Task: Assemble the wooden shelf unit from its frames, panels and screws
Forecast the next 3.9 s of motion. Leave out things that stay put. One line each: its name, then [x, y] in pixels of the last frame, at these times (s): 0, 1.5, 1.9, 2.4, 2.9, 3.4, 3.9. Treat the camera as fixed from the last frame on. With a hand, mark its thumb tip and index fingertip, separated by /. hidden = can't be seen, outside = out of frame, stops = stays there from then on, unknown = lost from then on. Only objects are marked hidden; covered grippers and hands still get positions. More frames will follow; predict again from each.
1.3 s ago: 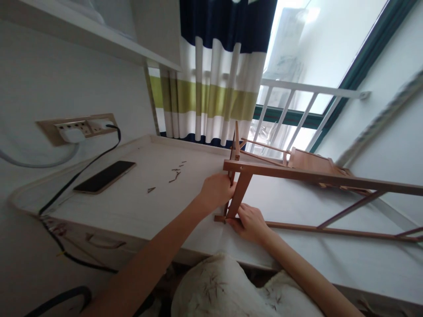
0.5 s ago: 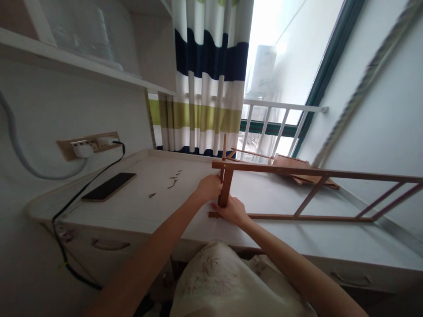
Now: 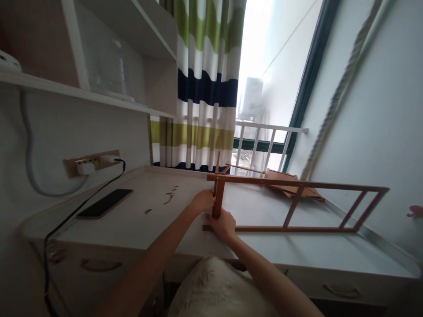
thin wooden shelf panel: [217, 186] [218, 187] [218, 192] [218, 193] stops
left hand: [218, 200]/[213, 199] [221, 198]/[206, 170] [230, 192]/[224, 179] [236, 186]/[223, 182] [229, 184]/[223, 181] stops
right hand: [210, 215]/[214, 213] [213, 215]/[215, 214] [213, 215]/[215, 214] [213, 216]/[215, 214] [214, 226]/[223, 221] [213, 233]/[216, 230] [212, 233]/[220, 218]

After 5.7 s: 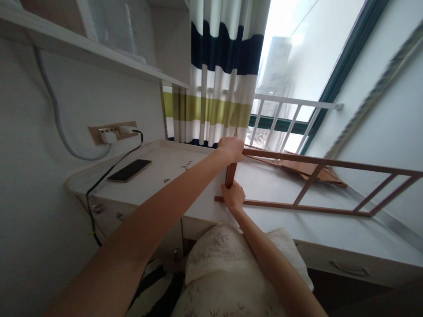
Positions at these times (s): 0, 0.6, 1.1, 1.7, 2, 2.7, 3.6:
ladder-shaped wooden side frame: [307, 185] [307, 185] [308, 185] [308, 185] [307, 185] [308, 186] [285, 172]
thin wooden shelf panel: [231, 168] [230, 170] [229, 169] [228, 170] [228, 170] [228, 170] [225, 135]
right hand: [226, 185]/[227, 185] [222, 204]/[229, 197] [222, 202]/[229, 199] [222, 201]/[230, 198] [222, 200]/[230, 198] [223, 202]/[231, 186] [224, 201]/[226, 198]

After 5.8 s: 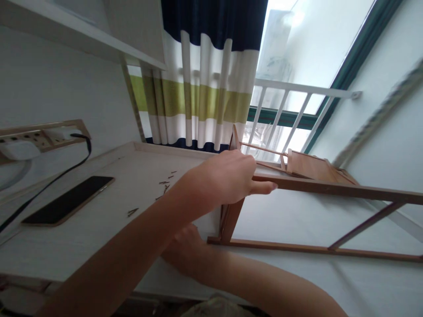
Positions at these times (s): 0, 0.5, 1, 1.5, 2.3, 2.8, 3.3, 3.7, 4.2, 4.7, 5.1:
ladder-shaped wooden side frame: [365, 226] [379, 230] [379, 232] [361, 228] [342, 223] [338, 223] [334, 222] [331, 221] [336, 220] [344, 217] [345, 214]
thin wooden shelf panel: [228, 204] [232, 199] [230, 195] [228, 197] [223, 199] stops
small metal screw: hidden hidden [245, 195] [239, 190] [236, 184] [235, 182] stops
black hex key: hidden [272, 281] hidden hidden hidden hidden hidden hidden hidden [259, 196] hidden
left hand: [276, 189]/[240, 192] [279, 179]/[239, 191] [272, 167]/[242, 188] [267, 164]/[240, 183] [252, 166]/[243, 181] unknown

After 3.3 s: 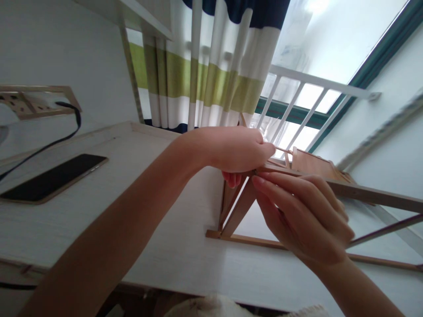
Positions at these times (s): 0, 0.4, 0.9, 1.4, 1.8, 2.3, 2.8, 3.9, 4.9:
ladder-shaped wooden side frame: [383, 235] [380, 234] [386, 233] [397, 230] [408, 228] [389, 244] [383, 240] [376, 234] [378, 239]
thin wooden shelf panel: [230, 193] [229, 193] [231, 192] [232, 192] [232, 192] [236, 192] [236, 182] [234, 183] [237, 168]
black hex key: hidden hidden hidden [288, 195] hidden hidden hidden hidden [278, 168]
right hand: [259, 192]/[256, 184] [262, 185]/[257, 179] [277, 225]/[261, 213] [288, 200]/[278, 180] [257, 174]/[286, 157] [253, 175]/[241, 176] [248, 175]/[240, 166] [248, 175]/[246, 174] [261, 182]/[237, 151]

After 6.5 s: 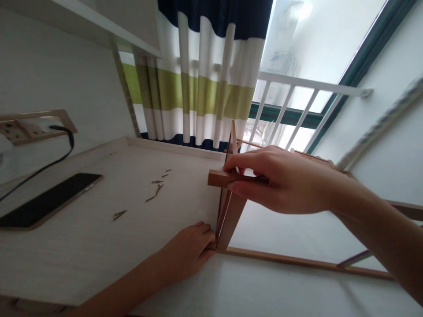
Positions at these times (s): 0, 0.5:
ladder-shaped wooden side frame: [364, 255] [327, 244]
thin wooden shelf panel: [226, 188] [206, 179]
left hand: [211, 252]/[211, 252] [189, 244]/[194, 243]
right hand: [235, 185]/[227, 180] [196, 173]/[200, 178]

